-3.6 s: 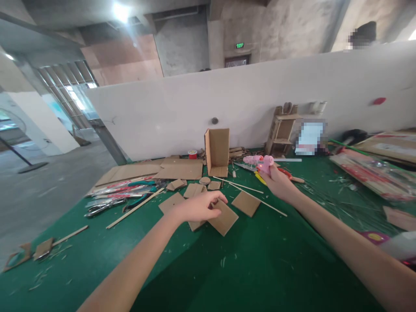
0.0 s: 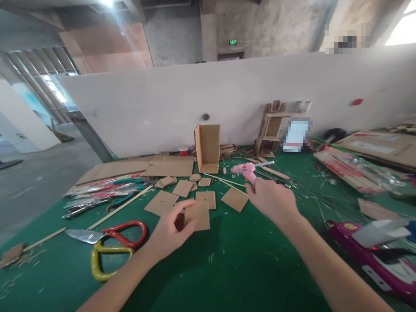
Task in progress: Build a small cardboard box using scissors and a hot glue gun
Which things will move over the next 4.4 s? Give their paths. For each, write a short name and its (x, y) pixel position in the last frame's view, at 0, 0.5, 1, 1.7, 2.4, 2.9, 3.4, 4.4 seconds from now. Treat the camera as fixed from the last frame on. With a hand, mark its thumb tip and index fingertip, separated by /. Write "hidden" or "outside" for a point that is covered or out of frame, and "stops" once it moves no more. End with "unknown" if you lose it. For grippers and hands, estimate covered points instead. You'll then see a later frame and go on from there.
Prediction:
pink hot glue gun: (246, 171) (254, 168) (259, 173) (266, 173) (237, 205) (239, 201) (237, 203) (236, 206)
plain cardboard square: (197, 217) (228, 233) (220, 227) (216, 227) stops
plain cardboard square: (235, 199) (235, 199) (235, 199) (228, 196) (197, 188) (198, 194) (196, 196) (196, 198)
left hand: (198, 220)/(198, 205) (226, 251)/(229, 234) (219, 236)/(220, 226) (233, 190)/(226, 185) (199, 181)/(200, 182) (201, 182)/(200, 191) stops
right hand: (249, 186)/(255, 195) (254, 177)/(255, 174) (247, 182)/(247, 187) (254, 178)/(254, 184) (228, 213)/(231, 218) (228, 208)/(232, 217) (227, 210)/(235, 220) (225, 214)/(229, 217)

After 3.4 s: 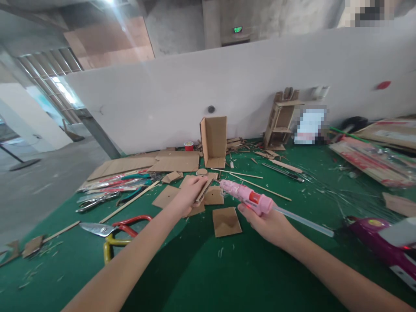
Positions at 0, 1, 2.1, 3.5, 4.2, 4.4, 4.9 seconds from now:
pink hot glue gun: (250, 197) (248, 201) (247, 202) (239, 212) (241, 206) (239, 212) (244, 205)
right hand: (238, 205)/(247, 215) (236, 209)/(240, 212) (235, 211)/(245, 218) (229, 222)/(244, 228) (230, 218)/(245, 224) (229, 222)/(245, 228) (231, 216)/(245, 224)

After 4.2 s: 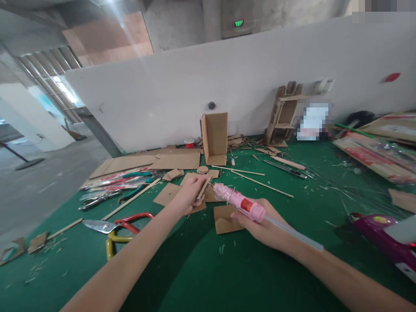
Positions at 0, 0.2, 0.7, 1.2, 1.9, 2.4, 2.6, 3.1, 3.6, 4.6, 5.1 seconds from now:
pink hot glue gun: (242, 203) (240, 209) (246, 201) (243, 198) (243, 200) (242, 208) (241, 205) (239, 218) (248, 206) (253, 176) (252, 177)
plain cardboard square: (203, 188) (203, 188) (204, 189) (203, 188) (203, 190) (203, 190) (203, 190) (203, 191) (203, 189) (229, 198) (228, 197)
left hand: (208, 175)/(206, 183) (208, 175)/(206, 183) (208, 175)/(207, 183) (207, 176)/(207, 184) (207, 176)/(206, 184) (208, 176)/(208, 184) (208, 176)/(208, 184) (209, 176)/(207, 184) (210, 175)/(209, 183) (233, 196)/(238, 191) (231, 194)/(237, 190)
right hand: (231, 215)/(247, 221) (230, 219)/(246, 225) (232, 213)/(246, 221) (233, 208)/(246, 218) (233, 209)/(246, 218) (231, 220)/(246, 224) (231, 216)/(243, 220) (228, 228)/(236, 230) (234, 218)/(241, 222) (251, 184)/(253, 188) (250, 184)/(254, 190)

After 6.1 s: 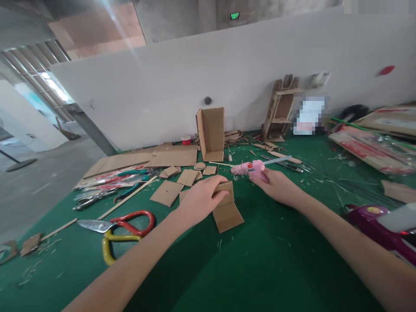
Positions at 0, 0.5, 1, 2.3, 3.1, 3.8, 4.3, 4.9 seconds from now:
plain cardboard square: (229, 218) (227, 217) (226, 194) (239, 195) (241, 195) (233, 198) (235, 200) (223, 210)
plain cardboard square: (224, 192) (224, 193) (223, 181) (231, 189) (232, 192) (231, 184) (232, 183) (218, 189)
left hand: (226, 191)/(229, 184) (225, 193)/(225, 187) (222, 187)/(221, 185) (220, 193)/(228, 194) (221, 195)/(231, 196) (223, 188)/(226, 187) (226, 187)/(225, 188) (219, 188)/(220, 183)
right hand: (250, 176)/(261, 184) (263, 186)/(284, 193) (233, 197)/(237, 200) (229, 197)/(222, 189) (231, 198)/(224, 193) (228, 196)/(225, 192) (234, 196)/(230, 193) (232, 196)/(245, 209)

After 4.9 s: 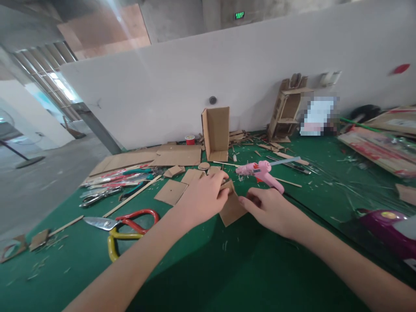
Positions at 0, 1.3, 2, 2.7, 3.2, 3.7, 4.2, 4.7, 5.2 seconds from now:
pink hot glue gun: (258, 170) (258, 170) (258, 170) (258, 170) (274, 159) (277, 195) (265, 223) (262, 225) (258, 227)
plain cardboard square: (233, 212) (240, 211) (236, 202) (233, 197) stops
plain cardboard square: (226, 190) (238, 191) (236, 184) (233, 180) stops
cardboard square with a hole: hidden (218, 190) (198, 159) (214, 188) (220, 189) (213, 191) (218, 193) stops
left hand: (226, 189)/(227, 184) (221, 200)/(224, 184) (198, 170)/(193, 146) (209, 188)/(206, 186) (214, 192)/(212, 187) (206, 185)/(215, 189) (217, 188)/(222, 192) stops
right hand: (239, 198)/(253, 211) (246, 193)/(246, 193) (245, 209)/(255, 218) (265, 197)/(286, 207) (269, 167)/(276, 173) (264, 206)/(266, 211) (256, 227)/(260, 224) (255, 226)/(258, 225) (256, 228)/(258, 228)

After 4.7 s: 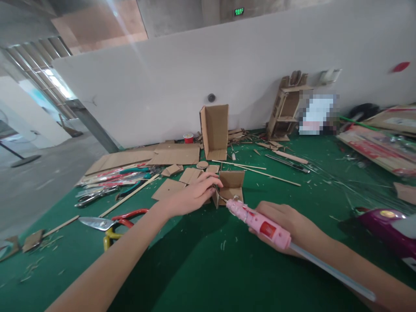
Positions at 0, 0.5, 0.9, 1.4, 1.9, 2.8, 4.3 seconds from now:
pink hot glue gun: (261, 225) (258, 227) (255, 228) (257, 229) (256, 228) (256, 229) (248, 230)
right hand: (255, 227)/(257, 225) (255, 228)/(258, 229) (257, 227)/(259, 231) (253, 228)/(254, 227) (253, 227)/(254, 228) (254, 227)/(256, 230) (255, 228)/(260, 234)

